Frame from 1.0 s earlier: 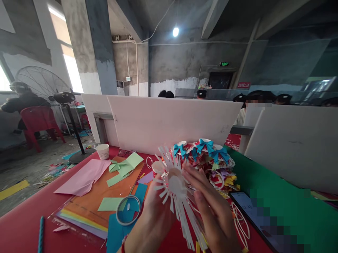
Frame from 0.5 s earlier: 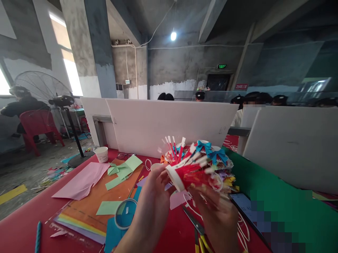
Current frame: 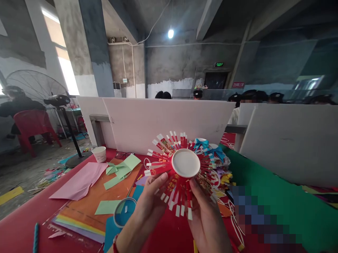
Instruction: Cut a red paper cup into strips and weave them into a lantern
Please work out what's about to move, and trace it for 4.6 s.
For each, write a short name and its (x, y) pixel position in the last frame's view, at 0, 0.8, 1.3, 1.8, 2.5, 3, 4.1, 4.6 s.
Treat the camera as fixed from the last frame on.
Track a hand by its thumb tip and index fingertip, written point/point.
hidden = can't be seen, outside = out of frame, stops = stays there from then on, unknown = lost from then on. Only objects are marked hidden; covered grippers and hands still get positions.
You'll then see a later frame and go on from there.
red paper cup cut into strips: (182, 171) (181, 172) (181, 173) (179, 170) (185, 162) (180, 159) (184, 173) (182, 172)
left hand: (170, 173)/(168, 174) (170, 173)/(169, 164) (169, 171)/(168, 164) (166, 166)/(158, 161) (160, 153)/(166, 156) (146, 158)/(159, 157) (171, 174)/(163, 174) (178, 176)/(173, 166)
right hand: (189, 184)/(185, 176) (199, 193)/(196, 185) unknown

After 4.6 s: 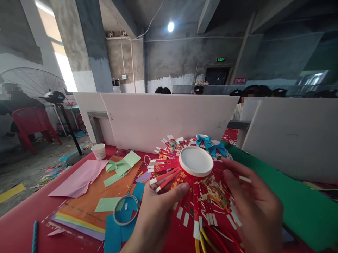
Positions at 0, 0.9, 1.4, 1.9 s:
red paper cup cut into strips: (195, 173) (175, 164) (190, 165) (209, 167)
left hand: (192, 179)/(183, 165) (180, 172)/(175, 168) (191, 179)/(184, 170) (210, 188)/(202, 186)
right hand: (224, 169)/(224, 161) (190, 196)/(181, 190) (200, 192)/(200, 195) (209, 194)/(212, 189)

